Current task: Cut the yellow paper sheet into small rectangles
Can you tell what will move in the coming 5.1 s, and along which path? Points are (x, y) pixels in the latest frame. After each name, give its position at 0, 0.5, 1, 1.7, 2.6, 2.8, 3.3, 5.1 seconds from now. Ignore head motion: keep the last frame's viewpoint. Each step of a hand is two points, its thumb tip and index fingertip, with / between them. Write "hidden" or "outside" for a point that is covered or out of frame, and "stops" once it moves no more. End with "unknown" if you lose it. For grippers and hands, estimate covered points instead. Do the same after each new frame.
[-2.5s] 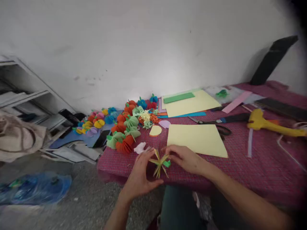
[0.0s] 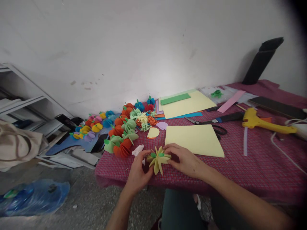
yellow paper pumpkin with green stem: (158, 159) (158, 160) (131, 173) (102, 162) (102, 162) (101, 162) (104, 160) (104, 160)
left hand: (151, 166)/(151, 152) (152, 166)/(154, 160) (123, 178)/(126, 175) (96, 163)/(99, 160) (93, 166)/(97, 164) (93, 166)/(96, 165) (87, 172)/(86, 168) (147, 179)/(149, 168)
right hand: (170, 161)/(164, 157) (167, 165)/(165, 165) (144, 172)/(141, 173) (108, 161)/(108, 163) (107, 173)/(104, 167) (106, 174)/(104, 168) (110, 173)/(106, 165) (158, 183)/(151, 177)

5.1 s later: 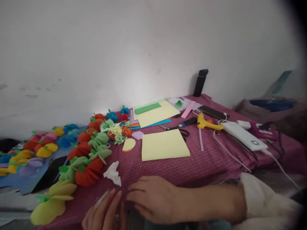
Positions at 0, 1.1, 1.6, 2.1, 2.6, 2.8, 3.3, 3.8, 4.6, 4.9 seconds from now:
folded yellow paper sheet: (165, 145) (168, 147) (181, 153) (194, 159) (200, 160) (196, 161) (197, 161) (192, 168) (179, 165) (179, 160)
left hand: (125, 203)/(126, 189) (157, 167)/(156, 158) (158, 151)/(148, 142) (174, 149)/(159, 137) (178, 150)/(167, 144) (182, 153)/(161, 139) (180, 152)/(162, 139) (172, 158)/(156, 146) (158, 155)/(145, 146) (157, 156)/(147, 153)
right hand: (137, 205)/(129, 201) (185, 142)/(185, 135) (212, 153)/(206, 131) (215, 144)/(206, 143) (219, 146)/(214, 145) (222, 146)/(215, 145) (227, 146)/(217, 146) (212, 146)/(203, 149) (190, 145)/(187, 147) (192, 143)/(189, 144)

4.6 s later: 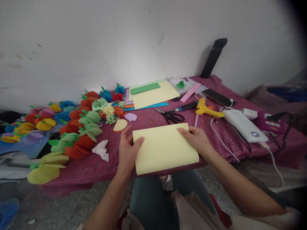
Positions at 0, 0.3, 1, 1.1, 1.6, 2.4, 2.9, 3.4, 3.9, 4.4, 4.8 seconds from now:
folded yellow paper sheet: (165, 148) (166, 144) (167, 142) (168, 142) (167, 155) (167, 155) (163, 151) (159, 145) stops
left hand: (143, 138)/(132, 128) (141, 139)/(133, 135) (142, 144)/(141, 149) (142, 144)/(141, 149) (140, 154)/(135, 159) (140, 155)/(137, 159) (137, 151)/(133, 146) (187, 170)/(176, 141) (190, 161)/(172, 136) (181, 169)/(165, 143) (173, 168)/(160, 143)
right hand: (180, 130)/(177, 132) (183, 128)/(180, 129) (189, 128)/(185, 130) (189, 128)/(185, 131) (184, 136)/(180, 140) (180, 137)/(179, 141) (175, 135)/(178, 141) (174, 128)/(173, 131) (174, 130)/(175, 132) (174, 130)/(176, 132) (174, 130)/(178, 136)

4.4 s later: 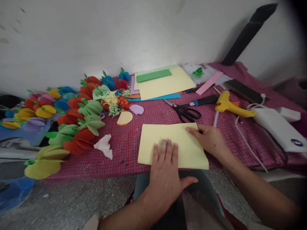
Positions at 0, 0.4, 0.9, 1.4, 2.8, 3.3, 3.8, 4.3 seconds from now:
left hand: (199, 179)/(178, 144) (188, 176)/(172, 143) (188, 173)/(173, 143) (185, 174)/(173, 143) unknown
right hand: (189, 129)/(190, 130) (190, 129)/(192, 136) (191, 129)/(191, 135) (191, 128)/(191, 134) (194, 127)/(199, 136) (190, 129)/(197, 134) (179, 176)/(174, 156) (179, 194)/(177, 165)

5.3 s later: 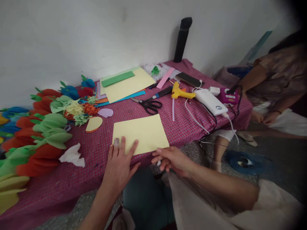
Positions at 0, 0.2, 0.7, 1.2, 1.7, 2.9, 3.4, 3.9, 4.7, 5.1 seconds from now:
folded yellow paper sheet: (140, 135) (139, 135) (141, 136) (138, 136) (135, 135) (134, 136) (130, 137) (129, 138) (130, 136) (131, 135)
left hand: (138, 160)/(137, 141) (138, 160)/(137, 141) (136, 159)/(136, 141) (131, 162)/(128, 142) (112, 163)/(103, 147) (120, 166)/(117, 152) (120, 167)/(115, 153) (155, 158)/(148, 136) (151, 157)/(148, 138) (140, 162)/(136, 144)
right hand: (158, 149)/(153, 156) (160, 145)/(155, 154) (159, 168)/(153, 164) (167, 150)/(156, 145) (157, 144)/(148, 141) (157, 132)/(151, 124) (153, 129)/(147, 122) (153, 130)/(147, 126) (156, 161)/(148, 140) (165, 154)/(158, 136)

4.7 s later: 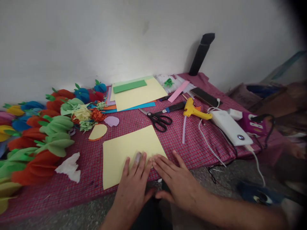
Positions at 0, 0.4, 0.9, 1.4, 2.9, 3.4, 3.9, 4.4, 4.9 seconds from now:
folded yellow paper sheet: (133, 155) (134, 153) (134, 154) (134, 154) (137, 143) (141, 144) (142, 141) (139, 157) (138, 156)
left hand: (153, 185)/(153, 161) (140, 189)/(138, 166) (105, 209)/(93, 190) (146, 198)/(139, 170) (118, 129)/(118, 118) (119, 130)/(119, 120) (115, 127)/(117, 125) (111, 138)/(111, 127) (161, 176)/(158, 149)
right hand: (159, 196)/(153, 165) (171, 187)/(165, 162) (172, 186)/(165, 162) (143, 207)/(135, 176) (150, 120)/(149, 121) (150, 122)/(152, 126) (151, 121)/(153, 126) (147, 133)/(151, 136) (146, 134)/(151, 136)

